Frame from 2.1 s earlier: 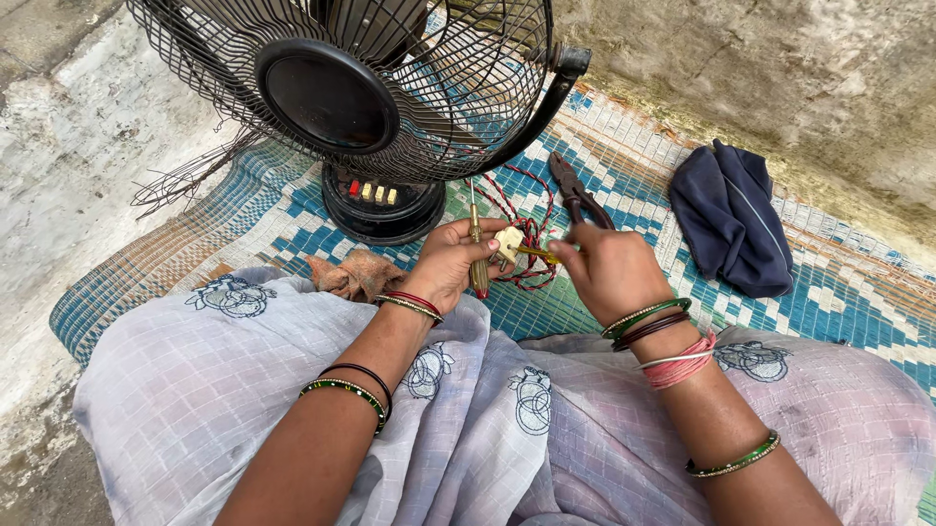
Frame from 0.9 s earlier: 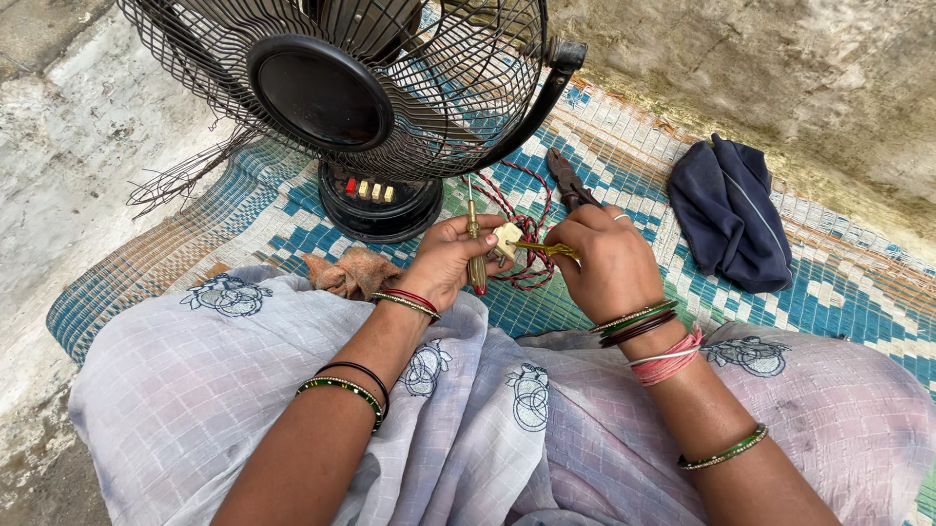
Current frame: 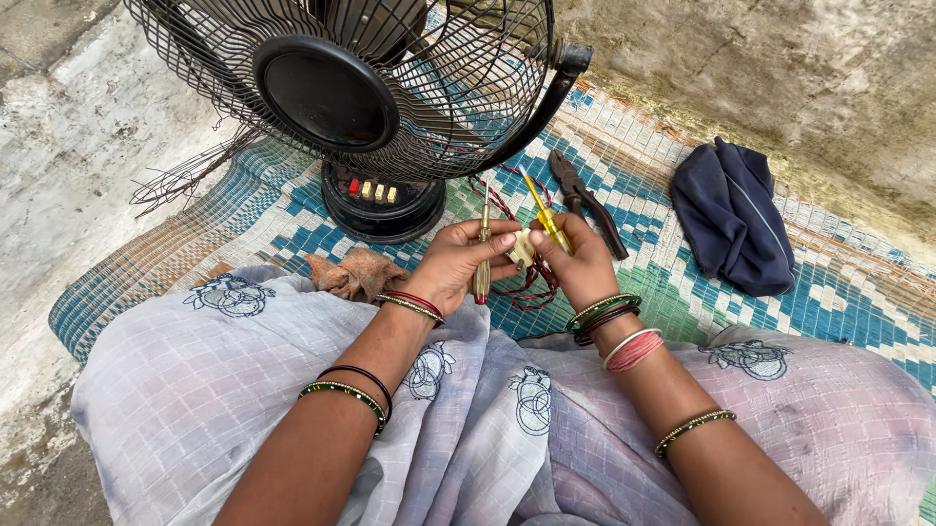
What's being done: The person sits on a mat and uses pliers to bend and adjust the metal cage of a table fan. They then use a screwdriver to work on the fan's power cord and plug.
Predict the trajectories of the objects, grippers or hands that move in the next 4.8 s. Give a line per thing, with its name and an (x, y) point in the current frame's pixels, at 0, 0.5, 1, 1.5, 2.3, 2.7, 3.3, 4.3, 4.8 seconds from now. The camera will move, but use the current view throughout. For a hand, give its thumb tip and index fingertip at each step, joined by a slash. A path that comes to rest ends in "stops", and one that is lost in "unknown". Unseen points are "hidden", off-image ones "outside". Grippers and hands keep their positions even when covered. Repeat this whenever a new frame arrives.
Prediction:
yellow screwdriver: (546, 216) (551, 222) (561, 224) (569, 242) (577, 243) (562, 254) hidden (566, 280) (566, 280)
tester screwdriver with red cap: (483, 256) (483, 256) (475, 261) (468, 263) (456, 253) (456, 251) (455, 248) hidden hidden
white plug body: (521, 248) (524, 246) (511, 255) (499, 263) (474, 268) stops
white plug cover: (525, 244) (529, 241) (547, 234) (561, 254) (553, 263) stops
red and black twisted power cord: (532, 275) (529, 281) (532, 268) (527, 270) (520, 269) (521, 270) (532, 264) (541, 249) (542, 247)
left hand: (508, 236)/(517, 228) (510, 241)/(520, 231) (508, 251)/(517, 236) (493, 259)/(504, 243) (471, 264)/(482, 249) (473, 263)/(480, 252) (468, 269)/(474, 255) (429, 256)/(430, 246) (430, 282)/(431, 262)
right hand: (533, 238)/(537, 232) (519, 260)/(537, 236) (546, 238)/(549, 241) (558, 255)/(571, 258) (574, 252)/(577, 257) (565, 256)/(576, 243) (551, 240)/(553, 231) (566, 208)/(571, 197) (562, 211)/(565, 195)

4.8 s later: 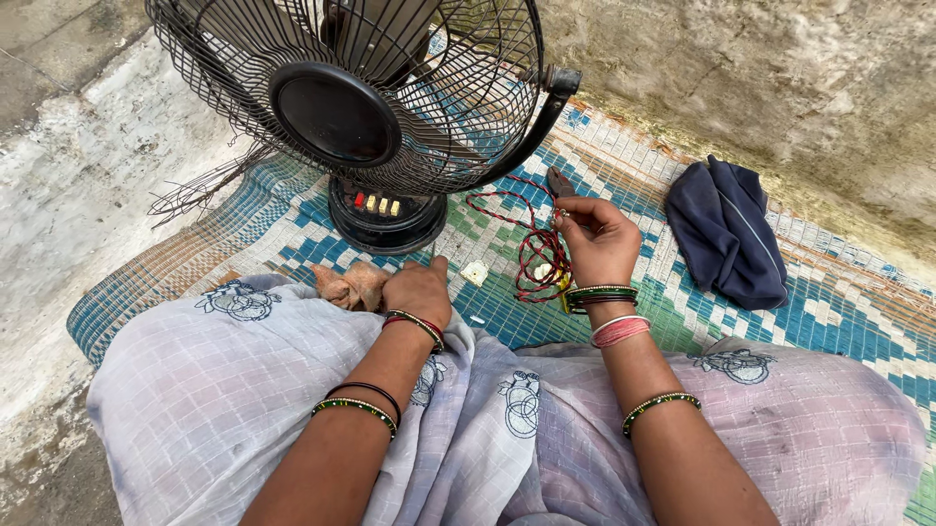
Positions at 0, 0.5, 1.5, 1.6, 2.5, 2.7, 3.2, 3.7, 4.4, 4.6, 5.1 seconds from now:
yellow screwdriver: (563, 292) (563, 292) (563, 292) (563, 292) (563, 292) (562, 276) (574, 244) (549, 222) (534, 232) stops
tester screwdriver with red cap: hidden (406, 270) (389, 249) stops
red and black twisted power cord: (540, 254) (537, 260) (509, 284) (504, 282) (497, 273) (485, 270) (445, 265) (476, 281) stops
left hand: (432, 288)/(433, 269) (395, 269)/(395, 259) (507, 252)/(505, 232) (502, 241)/(500, 230) (496, 224)/(499, 214) (477, 213)/(480, 201) (456, 199)/(458, 190) (485, 220)/(492, 217) (489, 223)/(494, 220) stops
right hand: (558, 220)/(561, 205) (554, 221)/(559, 207) (514, 241)/(518, 232) (512, 242)/(517, 234) (580, 273)/(584, 265) (570, 297)/(586, 282) (593, 247)/(597, 248) (597, 232)/(595, 227) (588, 235)/(587, 237) stops

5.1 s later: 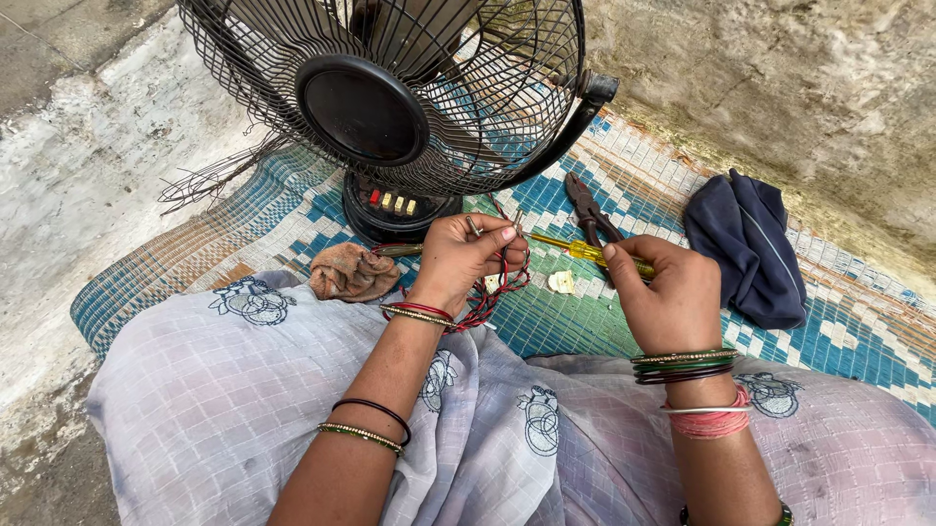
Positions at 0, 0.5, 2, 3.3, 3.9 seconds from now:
right hand: (611, 249)/(612, 250) (613, 247)/(618, 254) (593, 249)/(586, 231) (598, 259)/(598, 242) (596, 261)/(597, 248)

